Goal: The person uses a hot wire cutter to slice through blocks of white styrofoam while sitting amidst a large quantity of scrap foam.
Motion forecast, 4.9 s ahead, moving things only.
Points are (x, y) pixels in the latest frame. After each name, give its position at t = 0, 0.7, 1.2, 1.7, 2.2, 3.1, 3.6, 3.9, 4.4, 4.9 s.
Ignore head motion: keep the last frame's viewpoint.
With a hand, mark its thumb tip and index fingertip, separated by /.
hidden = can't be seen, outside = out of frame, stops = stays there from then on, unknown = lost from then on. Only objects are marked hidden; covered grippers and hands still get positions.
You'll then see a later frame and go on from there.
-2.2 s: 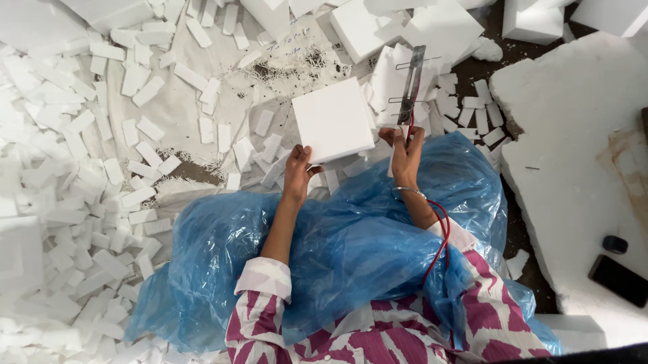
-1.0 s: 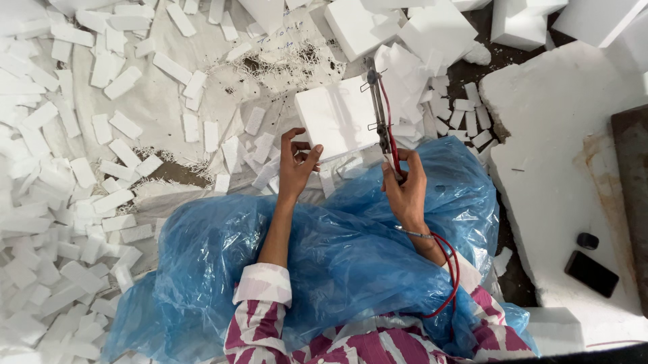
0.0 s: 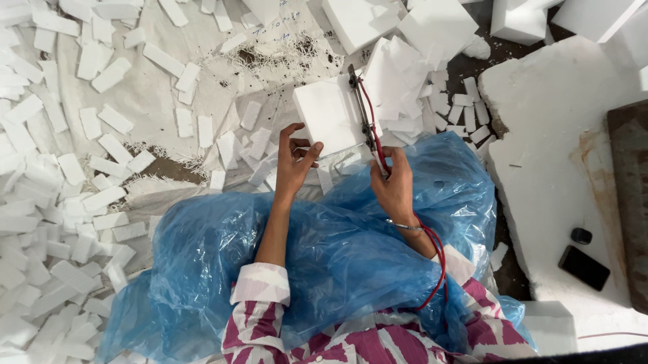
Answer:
hot wire cutter with red cable: (366, 117) (342, 122) (334, 126) (406, 86) (432, 89) (414, 93) (372, 107) (363, 113) (358, 119) (350, 122)
square white foam block: (335, 115) (338, 113) (340, 113) (345, 120) (343, 120) (344, 138) (328, 120) stops
left hand: (320, 144)/(303, 125) (324, 145)/(305, 126) (325, 144)/(305, 126) (310, 136)/(301, 121) (287, 132)/(277, 119) (314, 145)/(292, 123) (300, 130)/(283, 114) (302, 130)/(286, 116) (303, 130)/(287, 117) (309, 138)/(290, 118)
right hand: (372, 161)/(381, 154) (354, 171)/(362, 161) (348, 173)/(356, 162) (397, 155)/(406, 144) (416, 142)/(426, 136) (407, 146)/(414, 139) (379, 160)/(386, 150) (375, 165)/(384, 154) (371, 165)/(378, 157) (362, 169)/(369, 159)

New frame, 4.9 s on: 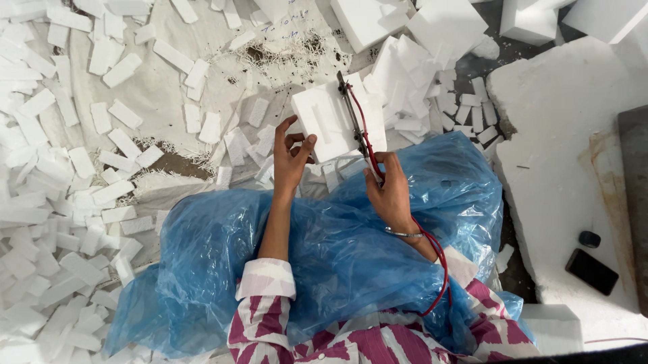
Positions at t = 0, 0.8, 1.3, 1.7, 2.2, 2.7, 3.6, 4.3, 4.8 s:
hot wire cutter with red cable: (355, 121) (333, 126) (331, 128) (368, 104) (471, 81) (453, 83) (436, 82) (446, 86) (446, 88)
square white foam block: (337, 118) (339, 117) (342, 117) (346, 117) (184, 168) outside stops
square white foam block: hidden hidden hidden hidden hidden outside outside (357, 2) (378, 117)
left hand: (314, 137)/(295, 117) (316, 138)/(296, 118) (319, 136)/(298, 117) (316, 136)/(297, 117) (226, 263)/(217, 231) (276, 63)/(262, 17) outside (305, 62)/(313, 9) (339, 142)/(304, 114)
right hand: (367, 169)/(374, 159) (350, 175)/(358, 166) (348, 175)/(353, 166) (376, 165)/(382, 154) (465, 130)/(467, 131) (442, 131)/(447, 131) (428, 127)/(433, 130) (434, 130)/(436, 133) (434, 139)/(438, 139)

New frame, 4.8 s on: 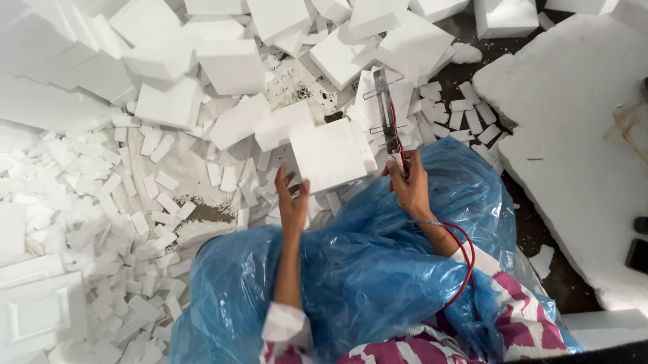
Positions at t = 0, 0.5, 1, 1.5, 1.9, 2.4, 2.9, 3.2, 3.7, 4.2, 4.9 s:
hot wire cutter with red cable: (387, 117) (371, 122) (367, 131) (369, 136) (366, 139) (361, 143) (349, 146) (343, 152) (336, 155) (352, 137) (414, 108)
square white foam block: (328, 155) (333, 151) (336, 143) (334, 145) (335, 146) (335, 146) (337, 145) (337, 144) (339, 144) (337, 143) (335, 149)
left hand: (307, 182)/(277, 165) (309, 171)/(298, 157) (315, 161)/(307, 148) (317, 161)/(307, 149) (318, 162)/(307, 150) (317, 161)/(306, 150) (320, 162)/(308, 150) (320, 161)/(308, 149) (321, 162)/(309, 150) (319, 161)/(310, 153) (280, 159)/(263, 148)
right hand: (390, 162)/(396, 161) (381, 169)/(387, 164) (380, 177)/(385, 169) (380, 181)/(385, 174) (378, 182)/(382, 175) (373, 183)/(380, 176) (362, 189)/(368, 179) (356, 192)/(362, 181) (350, 195)/(356, 184) (363, 188)/(366, 175) (411, 155)/(418, 151)

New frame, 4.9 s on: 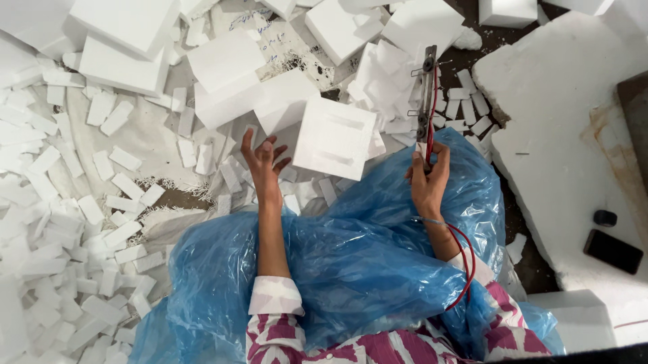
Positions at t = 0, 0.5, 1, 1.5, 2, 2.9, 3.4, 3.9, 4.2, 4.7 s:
hot wire cutter with red cable: (426, 101) (408, 103) (362, 127) (361, 130) (361, 135) (337, 148) (330, 154) (330, 155) (332, 150) (388, 115)
square white foam block: (335, 139) (329, 136) (327, 142) (329, 142) (333, 140) (332, 140) (331, 141) (332, 141) (336, 139) (315, 199)
left hand: (274, 146)/(249, 129) (305, 154)/(282, 138) (303, 146)/(284, 134) (304, 146)/(285, 133) (302, 154)/(284, 140) (306, 153)/(284, 135) (306, 153)/(285, 135) (305, 151)/(286, 135) (305, 151)/(288, 136) (282, 215)/(261, 180)
right hand: (416, 152)/(424, 147) (405, 155)/(413, 146) (380, 175)/(385, 166) (382, 175)/(388, 166) (378, 175)/(385, 165) (363, 189)/(369, 179) (356, 195)/(363, 184) (356, 194)/(364, 182) (359, 191)/(366, 181) (401, 167)/(405, 166)

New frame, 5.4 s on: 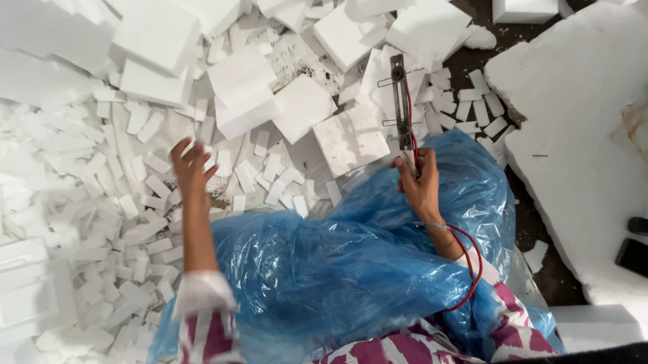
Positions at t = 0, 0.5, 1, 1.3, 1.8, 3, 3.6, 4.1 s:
hot wire cutter with red cable: (402, 109) (394, 111) (393, 112) (396, 108) (402, 105) (375, 125) (371, 129) (369, 132)
square white foam block: (248, 112) (259, 112) (260, 108) (328, 151) (339, 133) (345, 136) stops
square white foam block: (242, 75) (243, 81) (227, 74) (203, 109) stops
left hand: (202, 144)/(189, 140) (233, 131)/(239, 140) (243, 139)/(246, 139) (302, 175)/(298, 166) (318, 162)/(319, 176) (334, 165)/(303, 135) stops
right hand: (399, 158)/(410, 157) (394, 159)/(405, 157) (393, 159)/(404, 157) (396, 153)/(405, 154) (401, 154)/(409, 154) (391, 173)/(397, 163) (388, 175)/(394, 166) (382, 175)/(391, 165)

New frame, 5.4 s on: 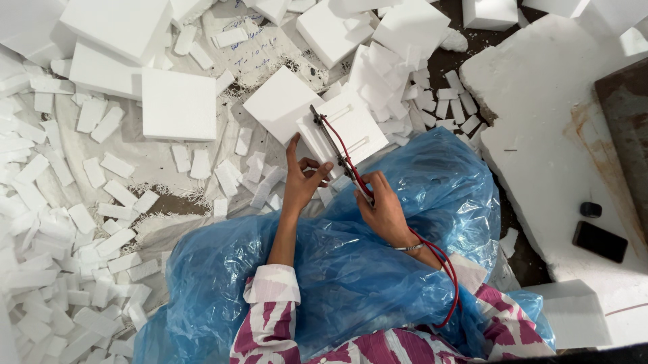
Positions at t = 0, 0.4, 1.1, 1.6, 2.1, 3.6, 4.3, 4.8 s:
hot wire cutter with red cable: (336, 148) (334, 146) (403, 106) (406, 107) (400, 105) (352, 134) (351, 137) (350, 139)
square white foam block: (341, 132) (343, 132) (328, 137) (345, 150) (345, 150) (328, 145) stops
left hand: (330, 165)/(295, 136) (331, 164)/(298, 136) (299, 157)/(292, 141) (332, 138)/(329, 112) (264, 134)/(228, 128) (300, 154)/(278, 134) stops
right hand: (355, 192)/(362, 182) (357, 191)/(363, 182) (400, 159)/(407, 154) (401, 158)/(407, 155) (399, 155)/(404, 151) (373, 179)/(379, 171) stops

